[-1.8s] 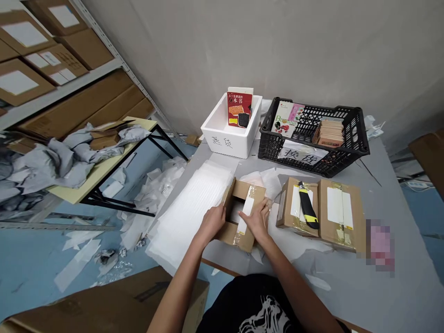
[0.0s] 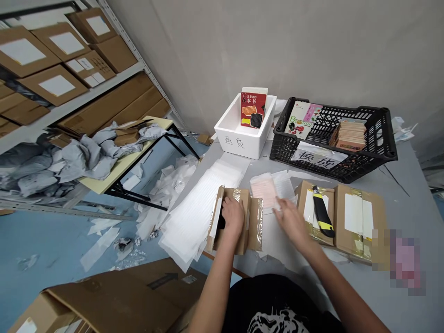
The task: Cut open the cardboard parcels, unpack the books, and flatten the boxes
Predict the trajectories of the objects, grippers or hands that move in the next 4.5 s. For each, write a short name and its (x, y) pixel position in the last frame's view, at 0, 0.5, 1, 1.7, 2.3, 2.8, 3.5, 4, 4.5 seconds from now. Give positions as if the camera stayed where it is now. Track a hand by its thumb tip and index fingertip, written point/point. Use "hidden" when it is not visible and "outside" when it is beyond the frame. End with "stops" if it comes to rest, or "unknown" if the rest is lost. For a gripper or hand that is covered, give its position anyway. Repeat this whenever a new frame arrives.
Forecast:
cardboard box with white labels: (234, 220) (240, 216) (249, 212) (247, 214) (248, 216) (248, 219) (249, 220) (249, 222) (252, 229)
yellow and black utility knife: (322, 213) (320, 207) (320, 206) (286, 206) (291, 208) (302, 218) (330, 211) (311, 219) (311, 219)
left hand: (239, 201)/(234, 201) (242, 197)/(241, 200) (244, 206)/(246, 208) (253, 211)/(251, 213) (261, 215)/(257, 217) (263, 219)/(259, 220) (267, 219)/(262, 217) (274, 232)/(267, 221) (285, 262)/(278, 257)
right hand: (276, 209)/(275, 199) (324, 216)/(329, 211) (321, 215)/(321, 211) (293, 207)/(281, 201) (298, 209)/(285, 205) (308, 218)/(294, 213) (340, 227)/(325, 210) (270, 210)/(261, 195) (276, 207)/(271, 204)

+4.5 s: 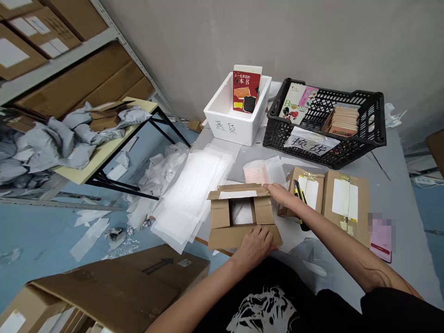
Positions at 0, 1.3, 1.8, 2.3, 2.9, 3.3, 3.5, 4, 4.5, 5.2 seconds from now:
cardboard box with white labels: (243, 216) (234, 195) (232, 210) (234, 210) (186, 192) (193, 198) (192, 196) (194, 190) (211, 192) (211, 192)
yellow and black utility knife: (300, 200) (300, 200) (300, 200) (300, 200) (300, 200) (300, 200) (300, 200) (300, 200) (304, 199) (352, 212)
small taped cardboard parcel: (305, 194) (305, 194) (305, 194) (305, 194) (305, 194) (305, 194) (305, 194) (305, 194) (300, 191) (296, 192)
left hand: (274, 244)/(268, 240) (194, 236)/(209, 212) (240, 260)/(246, 239) (206, 229)/(208, 234) (162, 210)/(161, 209) (180, 208)/(170, 203) (202, 206)/(199, 197) (209, 201)/(206, 193) (291, 198)/(287, 184) (317, 193)/(295, 177)
right hand: (267, 193)/(262, 190) (268, 172)/(259, 169) (268, 188)/(269, 186) (270, 185)/(273, 177) (234, 176)/(235, 173) (231, 191)/(235, 181) (221, 207)/(219, 199) (253, 206)/(249, 196) (301, 206)/(305, 202) (348, 207)/(351, 210)

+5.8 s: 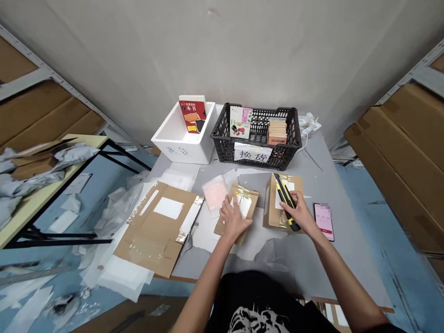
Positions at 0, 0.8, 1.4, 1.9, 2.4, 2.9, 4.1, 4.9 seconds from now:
yellow and black utility knife: (287, 203) (235, 210) (230, 208) (225, 215) (221, 219) (222, 222) (239, 207) (236, 208)
small taped cardboard parcel: (238, 213) (219, 224) (221, 225) (222, 225) (222, 227) (225, 228) (223, 220) (238, 218)
left hand: (249, 218)/(234, 194) (226, 245)/(209, 223) (226, 247)/(208, 225) (226, 252)/(205, 230) (224, 254)/(204, 233) (224, 255)/(204, 234) (232, 222)/(214, 207) (229, 218)/(224, 206)
right hand: (280, 201)/(288, 195) (243, 213)/(230, 205) (237, 212)/(224, 203) (234, 216)/(220, 209) (234, 218)/(216, 213) (236, 221)/(217, 216) (244, 216)/(242, 199) (237, 214)/(233, 200)

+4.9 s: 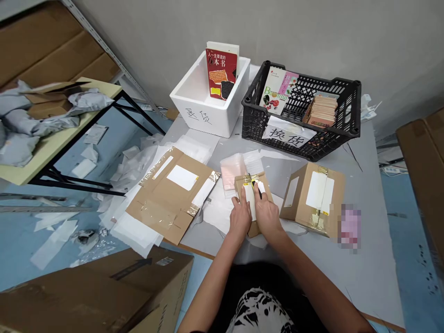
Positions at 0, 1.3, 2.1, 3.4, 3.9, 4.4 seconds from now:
yellow and black utility knife: (258, 193) (267, 233) (308, 244) (273, 215) (268, 220) (269, 234)
small taped cardboard parcel: (253, 203) (256, 206) (257, 206) (243, 212) stops
left hand: (248, 202)/(243, 188) (245, 205)/(241, 190) (246, 206)/(254, 188) (245, 233)/(238, 201) (244, 235)/(239, 205) (245, 233)/(235, 202)
right hand: (259, 201)/(256, 184) (275, 247)/(262, 225) (319, 269)/(313, 239) (281, 224)/(272, 203) (277, 230)/(265, 210) (282, 249)/(269, 227)

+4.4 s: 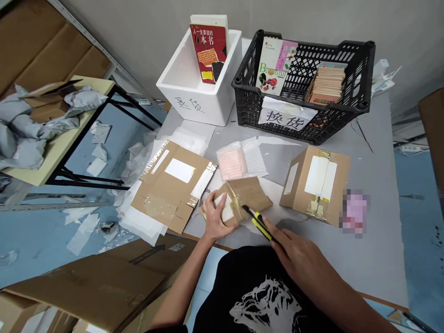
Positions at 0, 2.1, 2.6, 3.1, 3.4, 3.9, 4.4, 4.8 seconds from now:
yellow and black utility knife: (261, 225) (319, 186) (319, 186) (319, 186) (319, 186) (313, 175) (263, 199) (256, 195)
small taped cardboard parcel: (237, 203) (234, 209) (234, 211) (229, 210) (233, 211) (234, 211) (233, 212) (236, 209)
left hand: (240, 223)/(228, 193) (226, 209)/(227, 188) (215, 206)/(228, 190) (214, 205)/(225, 189) (229, 200)/(235, 181) stops

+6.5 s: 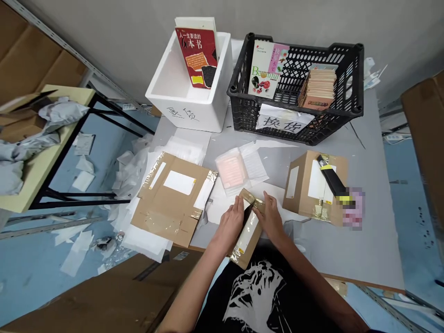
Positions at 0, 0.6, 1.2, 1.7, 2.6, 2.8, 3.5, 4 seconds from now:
small taped cardboard parcel: (244, 228) (238, 223) (240, 220) (235, 229) (234, 228) (233, 231) (237, 225) (232, 214)
left hand: (237, 214)/(243, 196) (227, 201)/(230, 204) (230, 222)/(235, 216) (231, 265)/(234, 264) (216, 241)/(218, 225) (214, 237)/(215, 220) (210, 228)/(215, 212) (204, 213)/(215, 197)
right hand: (255, 207)/(262, 191) (252, 210)/(270, 193) (265, 207)/(279, 196) (257, 213)/(256, 198) (243, 191)/(247, 182) (232, 197)/(232, 175) (240, 192)/(235, 177) (249, 191)/(244, 170)

